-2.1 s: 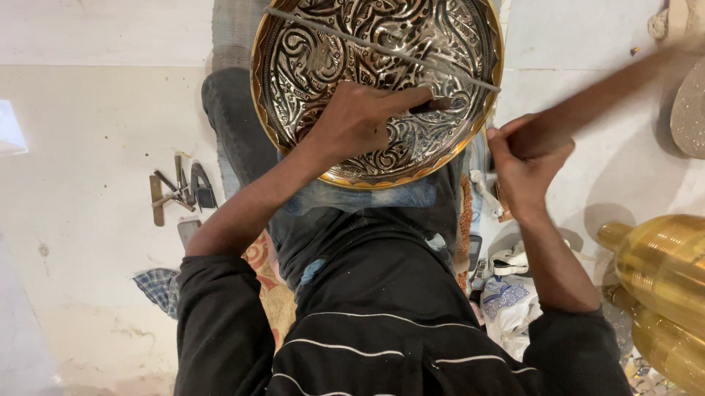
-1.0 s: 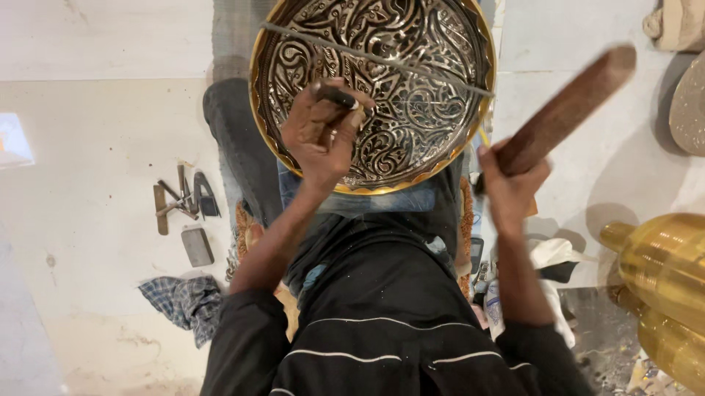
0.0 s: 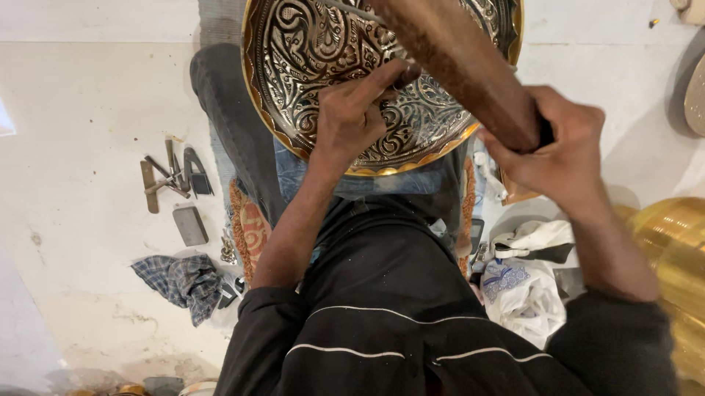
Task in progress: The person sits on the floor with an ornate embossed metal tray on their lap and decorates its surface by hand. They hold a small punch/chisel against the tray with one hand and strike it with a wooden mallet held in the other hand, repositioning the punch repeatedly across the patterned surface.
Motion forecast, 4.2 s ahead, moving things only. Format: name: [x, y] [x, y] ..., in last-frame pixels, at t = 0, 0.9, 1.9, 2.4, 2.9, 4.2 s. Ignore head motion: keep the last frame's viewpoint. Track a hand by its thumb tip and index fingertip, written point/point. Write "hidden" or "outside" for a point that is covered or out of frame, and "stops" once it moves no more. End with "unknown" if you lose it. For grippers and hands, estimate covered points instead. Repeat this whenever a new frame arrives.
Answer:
long wooden mallet stick: [463, 64] [399, 63] [377, 62] [418, 30] [360, 60] [381, 25]
small dark metal punch: [403, 77] [377, 92] [371, 95] [381, 73] [371, 97] [374, 76]
left hand: [366, 96]/[399, 57] [367, 92]/[385, 64] [361, 96]/[370, 64] [361, 96]/[374, 63] [359, 98]/[373, 64] [364, 104]/[366, 61]
right hand: [483, 135]/[504, 105] [503, 119]/[519, 84] [487, 106]/[509, 71] [480, 94]/[501, 47] [482, 110]/[496, 70] [469, 92]/[482, 51]

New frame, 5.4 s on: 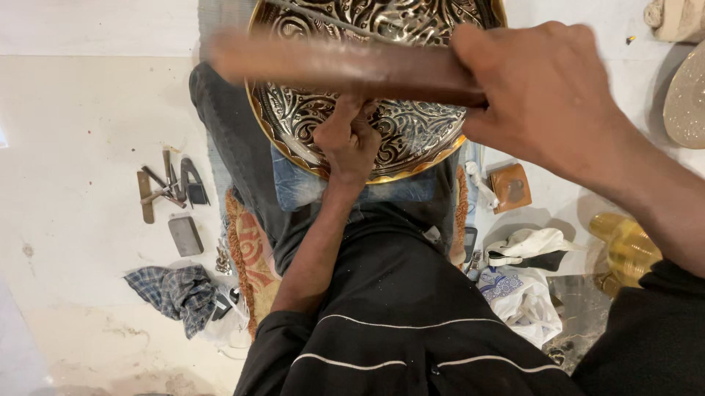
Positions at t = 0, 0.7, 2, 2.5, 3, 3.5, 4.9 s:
long wooden mallet stick: [352, 68] [334, 77] [296, 52] [286, 71] [335, 80] [492, 76] [492, 148]
small dark metal punch: [363, 108] hidden [355, 105] [363, 102] [371, 98] [379, 94] [436, 123]
left hand: [359, 112]/[361, 74] [359, 115]/[355, 81] [357, 122]/[344, 81] [356, 118]/[347, 86] [350, 113]/[344, 89] [375, 100]/[376, 74] [388, 112]/[447, 110]
right hand: [481, 108]/[481, 71] [451, 114]/[451, 76] [435, 107]/[438, 69] [426, 110]/[428, 65] [443, 114]/[445, 80] [446, 151]/[461, 139] [449, 198]/[466, 191]

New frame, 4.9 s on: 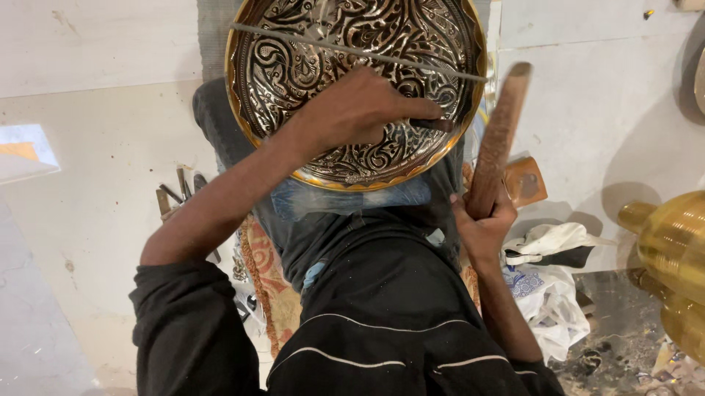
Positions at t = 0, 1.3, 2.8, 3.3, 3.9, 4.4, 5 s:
long wooden mallet stick: [498, 143] [403, 72] [493, 189] [469, 98] [566, 88] [553, 30] [514, 75]
small dark metal punch: [431, 123] [382, 104] [439, 136] [399, 98] [215, 162] [192, 194] [266, 134]
left hand: [382, 115]/[440, 109] [363, 113]/[372, 83] [396, 112]/[451, 119] [374, 111]/[392, 97] [233, 160]/[211, 150] [212, 185]/[184, 181] [296, 145]/[267, 121]
right hand: [455, 198]/[473, 190] [474, 140]/[478, 109] [459, 204]/[472, 206] [526, 167]/[544, 150] [468, 149]/[476, 134] [472, 107]/[484, 87] [436, 148]/[462, 131]

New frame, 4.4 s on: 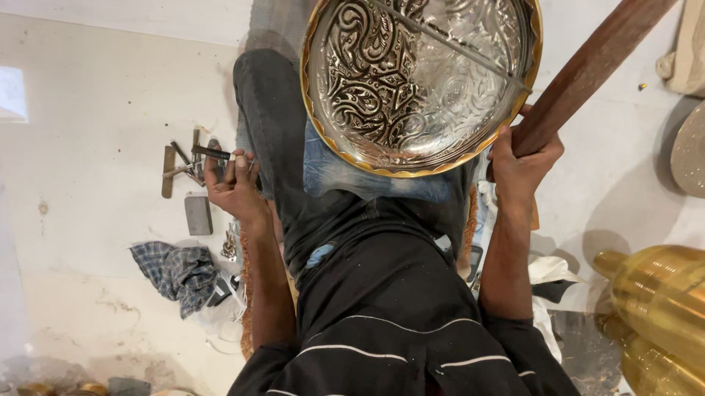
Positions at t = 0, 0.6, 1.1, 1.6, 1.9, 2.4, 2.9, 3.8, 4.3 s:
long wooden mallet stick: [584, 72] [541, 106] [534, 133] [450, 85] [417, 77] [394, 79] [404, 73] [424, 49] [411, 71]
small dark metal punch: [216, 154] [317, 106] [376, 94] [379, 99] [377, 105] [375, 119] [371, 109] [397, 97] [377, 103]
left hand: [238, 150]/[210, 140] [342, 122]/[321, 93] [377, 101]/[379, 77] [376, 102]/[382, 84] [373, 114]/[377, 90] [372, 118]/[378, 98] [375, 112]/[379, 97] [376, 115]/[391, 93] [378, 110]/[380, 90]
right hand: [500, 126]/[514, 111] [457, 159]/[483, 149] [458, 177]/[475, 169] [476, 136]/[494, 119] [502, 120]/[502, 79] [512, 121]/[523, 90] [504, 109]/[512, 75] [494, 105]/[511, 75] [493, 118]/[496, 96]

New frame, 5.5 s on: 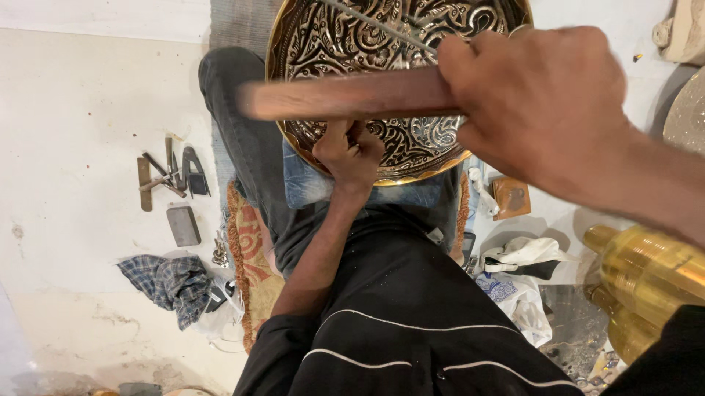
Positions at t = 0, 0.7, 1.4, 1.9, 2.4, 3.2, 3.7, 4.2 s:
long wooden mallet stick: [358, 96] [311, 81] [312, 91] [310, 102] [313, 107] [287, 108] [297, 115] [260, 110]
left hand: [356, 122]/[353, 96] [355, 126]/[354, 104] [357, 128]/[344, 94] [355, 124]/[349, 107] [357, 131]/[350, 109] [356, 125]/[353, 114] stops
right hand: [481, 114]/[482, 76] [452, 112]/[456, 78] [444, 110]/[437, 74] [441, 113]/[437, 76] [437, 117]/[433, 83] [415, 117]/[414, 83] [424, 123]/[422, 86] [395, 109]/[401, 84]

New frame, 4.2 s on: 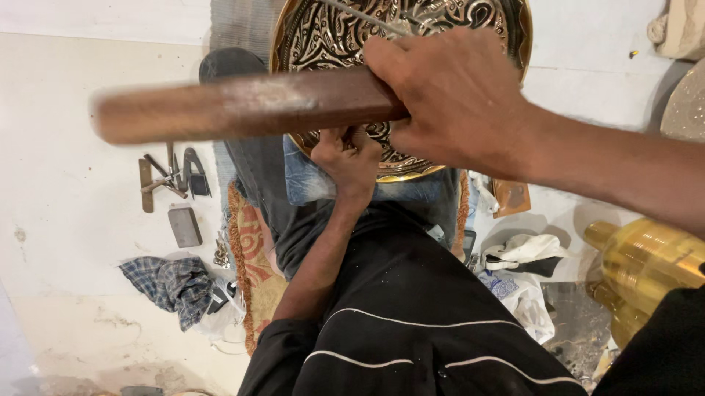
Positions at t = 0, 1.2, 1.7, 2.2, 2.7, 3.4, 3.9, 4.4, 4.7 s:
long wooden mallet stick: [259, 106] [499, 143] [467, 157] [448, 126] [431, 116] [467, 199] [500, 201] [504, 128] [432, 124]
small dark metal punch: hidden [399, 104] [396, 128] [394, 134] [393, 134] [417, 166] [415, 164] [369, 117] [392, 131]
left hand: [358, 125]/[353, 115] [380, 125]/[405, 86] [368, 143]/[399, 113] [365, 149]/[396, 123] [362, 151]/[390, 125] [383, 154]/[426, 159] [377, 153]/[418, 149] [365, 134]/[380, 110] [365, 157]/[390, 120]
right hand: [392, 103]/[398, 78] [435, 200]/[448, 192] [428, 206]/[439, 199] [440, 185]/[458, 178] [476, 168]/[497, 160] [437, 220]/[451, 219] [452, 207]/[464, 208] [462, 185]/[473, 188] [440, 188]/[458, 178]

